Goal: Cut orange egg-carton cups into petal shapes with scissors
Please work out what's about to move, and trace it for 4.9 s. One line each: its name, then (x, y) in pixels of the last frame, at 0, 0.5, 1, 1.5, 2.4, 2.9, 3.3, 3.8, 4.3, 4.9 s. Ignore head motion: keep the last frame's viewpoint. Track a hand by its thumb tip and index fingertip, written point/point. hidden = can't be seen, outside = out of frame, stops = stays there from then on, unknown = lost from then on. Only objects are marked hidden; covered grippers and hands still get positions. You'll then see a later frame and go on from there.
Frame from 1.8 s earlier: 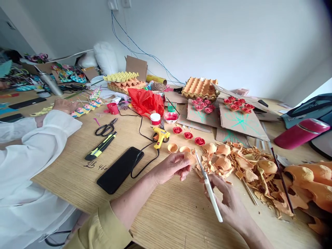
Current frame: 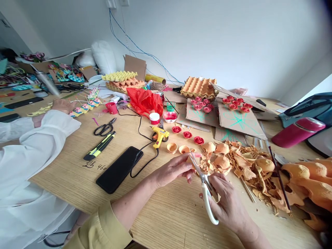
white-handled scissors: (206, 185) (204, 184) (205, 185) (207, 183) (206, 183) (213, 176) (213, 177) (212, 178) (208, 182) (208, 182)
left hand: (193, 164)/(203, 156) (196, 166)/(205, 160) (195, 166)/(202, 156) (195, 166)/(195, 159) (194, 168)/(198, 157) (196, 168)/(197, 151) (195, 169)/(197, 151) (194, 164)/(195, 152) (190, 161)/(195, 169) (191, 164)/(192, 174)
right hand: (202, 190)/(212, 198) (201, 190)/(209, 193) (203, 191)/(212, 199) (203, 187)/(211, 194) (203, 187)/(213, 196) (209, 180)/(212, 187) (209, 182)/(211, 186) (208, 182)/(212, 187) (205, 188)/(214, 193) (205, 188)/(214, 193)

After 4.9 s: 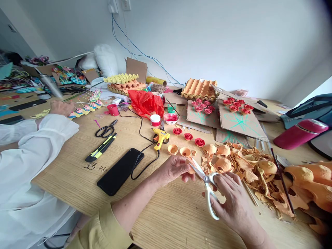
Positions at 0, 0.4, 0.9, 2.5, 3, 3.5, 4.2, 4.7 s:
white-handled scissors: (209, 185) (209, 187) (222, 175) hidden (199, 189) (198, 188) (201, 190) (203, 189)
small round orange egg-carton cup: (190, 166) (190, 167) (192, 161) (176, 170) (178, 167) (180, 171) stops
left hand: (192, 167)/(194, 176) (191, 167)/(195, 175) (198, 173)/(199, 154) (179, 178)/(180, 162) (185, 179)/(180, 164) (189, 184)/(182, 169) (189, 185)/(187, 171) (185, 183)/(186, 171)
right hand: (206, 190)/(216, 195) (206, 194)/(216, 200) (217, 180)/(218, 184) unknown

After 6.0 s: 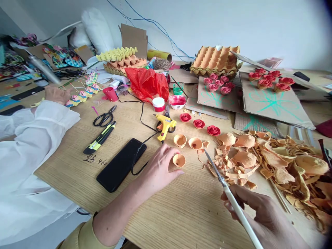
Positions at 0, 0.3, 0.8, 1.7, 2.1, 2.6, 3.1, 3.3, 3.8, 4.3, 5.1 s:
white-handled scissors: (229, 194) (225, 209) (240, 191) (209, 190) (207, 190) (207, 191) (209, 192) (211, 194) (214, 194) (213, 192) (219, 190)
small round orange egg-carton cup: (178, 160) (178, 160) (178, 161) (186, 169) (187, 173) (186, 174) (188, 175) (188, 175) (186, 171) (191, 176) (189, 169)
left hand: (181, 170)/(181, 157) (196, 182)/(207, 177) (181, 170)/(182, 155) (195, 182)/(182, 165) (201, 186)/(182, 168) (202, 186)/(182, 169) (200, 189)/(184, 169) (199, 188)/(184, 169) (194, 183)/(189, 162) (198, 190)/(191, 169) (191, 179)/(191, 161)
right hand: (221, 202)/(232, 215) (231, 217)/(217, 231) (239, 193)/(225, 199) (205, 199)/(214, 203) (202, 202)/(208, 192) (206, 201)/(215, 204) (208, 203)/(218, 208) (209, 203)/(220, 210) (211, 203)/(225, 214) (211, 201)/(222, 205) (216, 197)/(227, 205)

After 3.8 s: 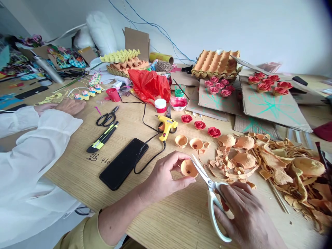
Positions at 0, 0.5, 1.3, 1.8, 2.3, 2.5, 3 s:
white-handled scissors: (214, 193) (214, 191) (220, 189) (219, 193) (215, 186) (214, 183) (240, 216)
small round orange egg-carton cup: (189, 169) (193, 174) (191, 168) (183, 161) (179, 159) stops
left hand: (196, 182)/(190, 162) (199, 189)/(192, 169) (192, 177)/(192, 160) (181, 166)/(185, 156) (179, 166)/(182, 152) (179, 166)/(181, 152) (179, 161)/(179, 152)
right hand: (211, 202)/(225, 213) (212, 200)/(222, 204) (216, 196)/(227, 204) (214, 200)/(229, 213) (212, 188)/(223, 200) (212, 182)/(223, 196) (235, 215)/(249, 233)

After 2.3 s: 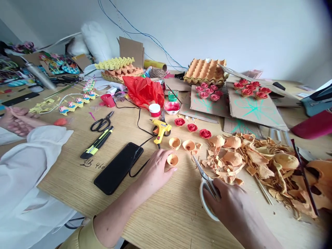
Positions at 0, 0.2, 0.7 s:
white-handled scissors: (207, 185) (206, 182) (230, 210)
right hand: (204, 187)/(214, 198) (204, 181)/(214, 193) (225, 211)/(238, 226)

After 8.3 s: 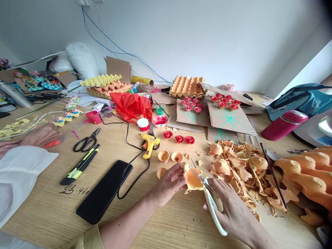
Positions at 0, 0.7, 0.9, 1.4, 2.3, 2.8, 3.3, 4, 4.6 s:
jagged orange egg-carton cup: (193, 179) (192, 177) (190, 177) (191, 181) (190, 174) (185, 168) (190, 179) stops
left hand: (188, 180)/(191, 173) (184, 177)/(190, 169) (184, 174)/(188, 167) (185, 177)/(187, 173) (182, 173)/(190, 167) (179, 169)/(184, 164) (186, 178)/(189, 169) (184, 174)/(189, 171) (186, 176)/(188, 172)
right hand: (204, 200)/(205, 195) (204, 196)/(215, 205) (203, 199)/(214, 206) (202, 196)/(211, 206) (203, 192)/(214, 204) (205, 198)/(210, 203) (202, 200)/(208, 203) (203, 198)/(214, 209) (202, 198)/(211, 207)

